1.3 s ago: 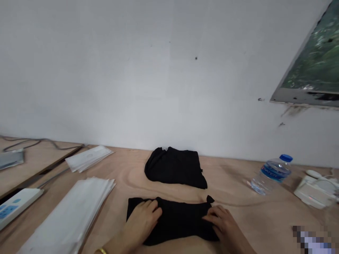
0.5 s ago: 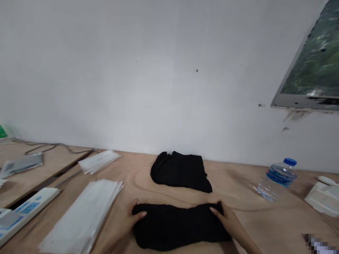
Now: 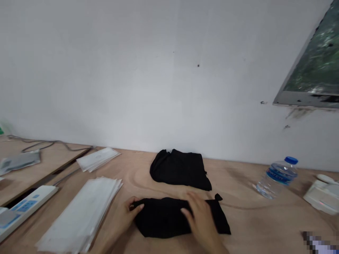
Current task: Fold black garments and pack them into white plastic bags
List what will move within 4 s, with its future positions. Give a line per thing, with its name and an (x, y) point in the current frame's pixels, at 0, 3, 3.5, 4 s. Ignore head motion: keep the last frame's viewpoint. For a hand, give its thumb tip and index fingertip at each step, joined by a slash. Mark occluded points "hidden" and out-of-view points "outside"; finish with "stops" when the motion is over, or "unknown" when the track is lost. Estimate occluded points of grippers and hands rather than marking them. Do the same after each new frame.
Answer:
black garment: (177, 217) (194, 223) (190, 229) (190, 225)
left hand: (144, 204)/(142, 208) (188, 253)/(195, 253) unknown

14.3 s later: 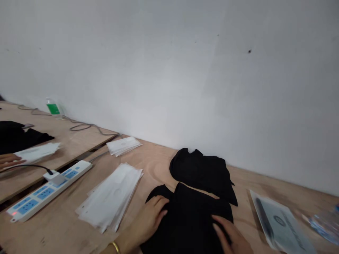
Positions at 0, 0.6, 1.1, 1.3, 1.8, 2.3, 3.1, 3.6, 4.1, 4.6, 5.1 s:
black garment: (188, 222) (188, 217) (194, 210) (197, 209) (196, 209) (194, 211) (194, 220) (191, 245) (193, 230) (196, 223) (195, 227)
left hand: (165, 211)/(169, 202) (179, 205)/(183, 198) (179, 184)/(182, 181) (177, 181)/(179, 181) (178, 179)/(179, 175) (177, 177)/(177, 170) outside/(187, 235) outside (172, 245)/(176, 219) (181, 199)/(184, 195) (180, 203)/(187, 198)

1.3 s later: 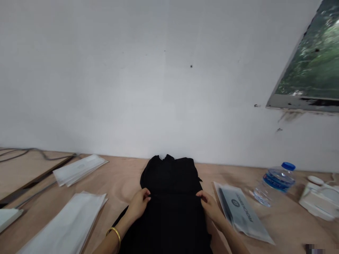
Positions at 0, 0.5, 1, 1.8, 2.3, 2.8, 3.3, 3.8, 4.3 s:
black garment: (171, 224) (169, 226) (168, 228) (165, 242) outside outside (170, 243) (169, 248) outside
left hand: (148, 199)/(151, 198) (149, 196)/(150, 191) (148, 195)/(148, 186) outside outside outside/(144, 251) (154, 220)/(156, 213) (151, 226)/(158, 216) (149, 244)/(163, 230)
right hand: (196, 199)/(196, 201) (195, 201)/(191, 198) (194, 200)/(194, 193) (192, 230)/(191, 210) unknown

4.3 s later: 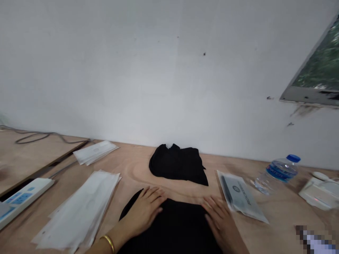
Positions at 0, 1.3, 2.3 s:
black garment: (177, 227) (173, 226) (180, 234)
left hand: (159, 211)/(170, 201) (163, 205)/(164, 197) (145, 215)/(145, 209)
right hand: (205, 218)/(197, 205) (209, 212)/(204, 209) (216, 223)/(216, 212)

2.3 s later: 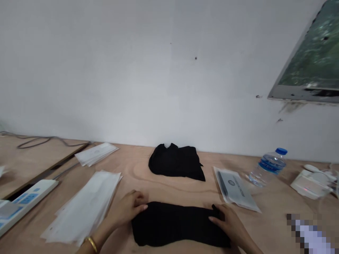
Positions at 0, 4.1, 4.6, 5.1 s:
black garment: (179, 224) (198, 225) (197, 226) (192, 229)
left hand: (145, 209)/(145, 203) (184, 222)/(188, 220) (197, 230)/(204, 233) (178, 202)/(182, 213)
right hand: (212, 214)/(213, 205) (209, 240)/(210, 238) unknown

